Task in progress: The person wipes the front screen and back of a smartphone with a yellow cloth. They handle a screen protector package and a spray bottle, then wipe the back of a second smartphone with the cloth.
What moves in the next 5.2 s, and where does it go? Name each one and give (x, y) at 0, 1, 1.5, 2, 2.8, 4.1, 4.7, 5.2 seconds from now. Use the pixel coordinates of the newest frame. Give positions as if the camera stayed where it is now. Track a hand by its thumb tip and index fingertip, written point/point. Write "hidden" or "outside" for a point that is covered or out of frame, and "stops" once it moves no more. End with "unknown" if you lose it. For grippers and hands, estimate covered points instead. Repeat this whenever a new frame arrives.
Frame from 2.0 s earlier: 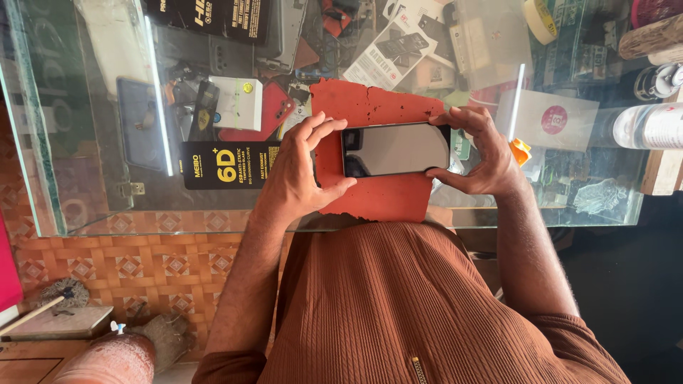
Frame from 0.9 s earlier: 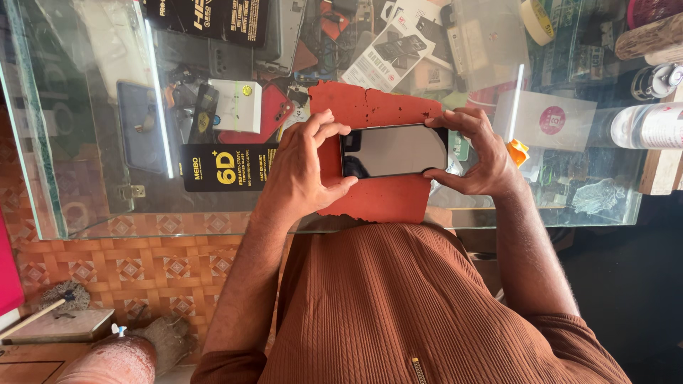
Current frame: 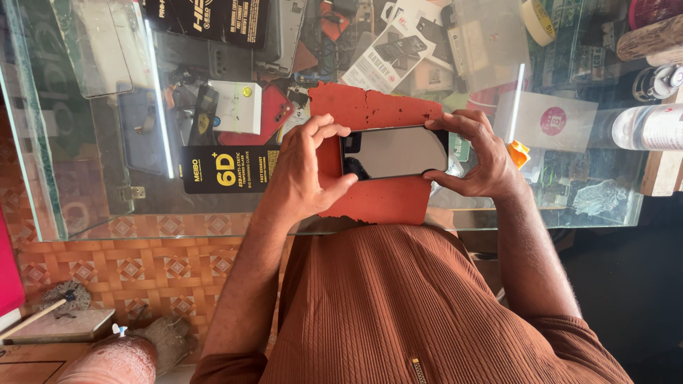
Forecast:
left hand: (350, 177)/(326, 120) (346, 145)/(321, 105) (356, 147)/(333, 103) (363, 154)/(339, 103) (374, 186)/(364, 124) (381, 181)/(368, 123) (381, 182)/(369, 124) (392, 185)/(390, 136)
right hand: (426, 176)/(445, 114) (426, 178)/(446, 116) (426, 178)/(447, 115) (426, 181)/(448, 115) (435, 178)/(448, 122) (435, 180)/(445, 132) (463, 169)/(490, 125) (467, 178)/(464, 171)

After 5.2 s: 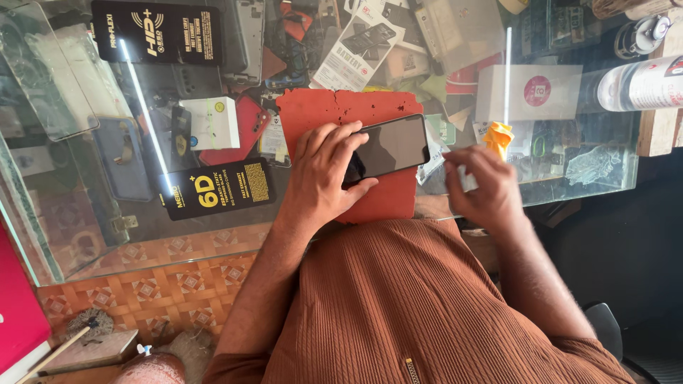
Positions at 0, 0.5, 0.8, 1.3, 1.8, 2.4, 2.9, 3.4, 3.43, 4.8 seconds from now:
black smartphone: (378, 149) (378, 163) (379, 163) (381, 163) stops
left hand: (375, 182)/(362, 135) (364, 139)/(362, 140) (381, 128)/(373, 131) (386, 128)/(381, 129) (384, 135)/(376, 133) (396, 131)/(376, 134) (399, 136)/(374, 123) (411, 140)/(379, 127) (412, 140)/(379, 127) (396, 194)/(378, 129)
right hand: (452, 164)/(447, 158) (431, 181)/(427, 174) (430, 182)/(426, 175) (431, 182)/(427, 175) (429, 185)/(424, 176) (424, 188)/(414, 162) (426, 187)/(417, 161) (436, 175)/(432, 154) (435, 175)/(432, 155) (420, 169)/(414, 137)

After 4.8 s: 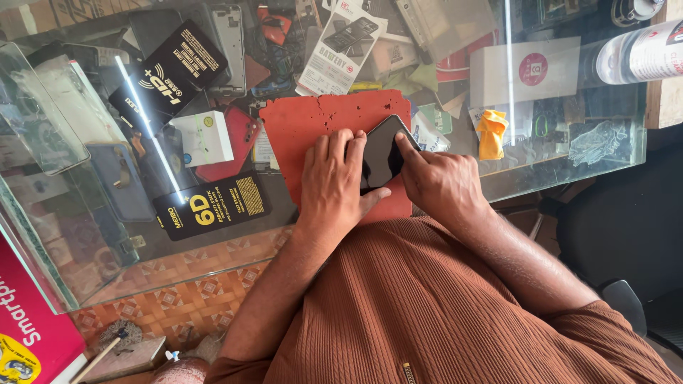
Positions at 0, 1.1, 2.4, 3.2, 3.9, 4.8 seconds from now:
black smartphone: (374, 163) (373, 161) (372, 162) (373, 161) (376, 147) (360, 160)
yellow cloth: (491, 134) (491, 134) (491, 134) (491, 134) hidden (324, 161)
left hand: (387, 194)/(361, 131) (388, 190)/(361, 134) (387, 187)/(362, 133) (387, 186)/(364, 132) (388, 174)/(367, 113) (338, 206)/(282, 163)
right hand: (410, 166)/(400, 135) (419, 135)/(414, 129) (427, 145)/(420, 134) (416, 155)/(408, 133) (458, 127)/(465, 99) (350, 186)/(325, 170)

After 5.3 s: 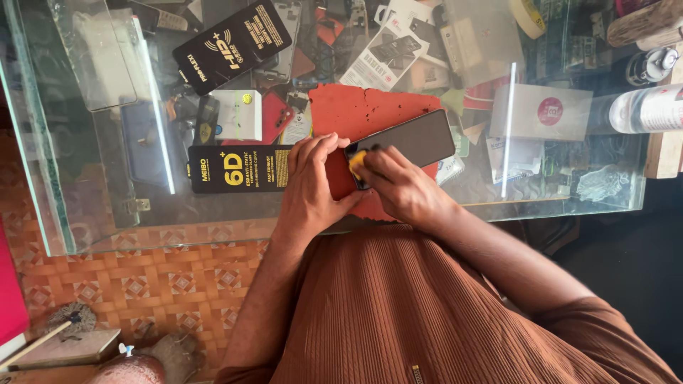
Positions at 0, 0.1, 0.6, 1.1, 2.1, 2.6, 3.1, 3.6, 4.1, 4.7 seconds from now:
yellow cloth: (357, 161) (369, 173) (382, 167) (366, 171) (350, 161) (364, 151) (407, 123) (423, 124) (403, 129) (398, 140)
right hand: (381, 188)/(358, 165) (394, 192)/(370, 174) (392, 189)/(374, 172) (378, 196)/(369, 177) (369, 189)/(353, 169) (377, 173)/(363, 157) (404, 147)/(398, 135) (428, 146)/(419, 126) (416, 147)/(404, 129) (395, 166)/(380, 150)

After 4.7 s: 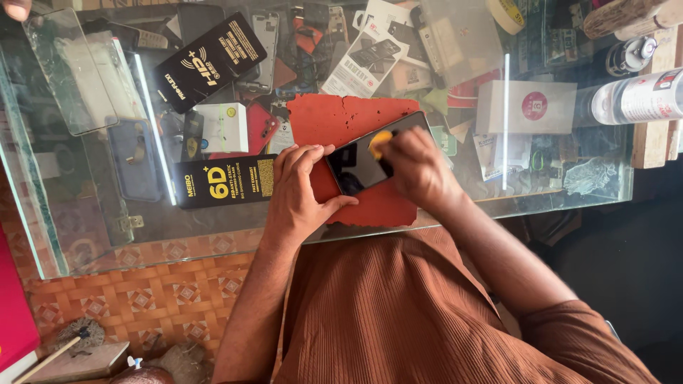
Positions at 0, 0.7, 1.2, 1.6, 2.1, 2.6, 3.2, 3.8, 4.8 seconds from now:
yellow cloth: (380, 143) (342, 187) (347, 185) (344, 186) (354, 186) (341, 177) (346, 185) (358, 149) (415, 124)
right hand: (381, 168)/(364, 154) (367, 200)/(349, 193) (360, 217)/(348, 196) (349, 223)/(344, 196) (350, 216)/(346, 185) (355, 210)/(347, 181) (359, 198)/(342, 177) (377, 160)/(370, 144) (416, 134)/(406, 115)

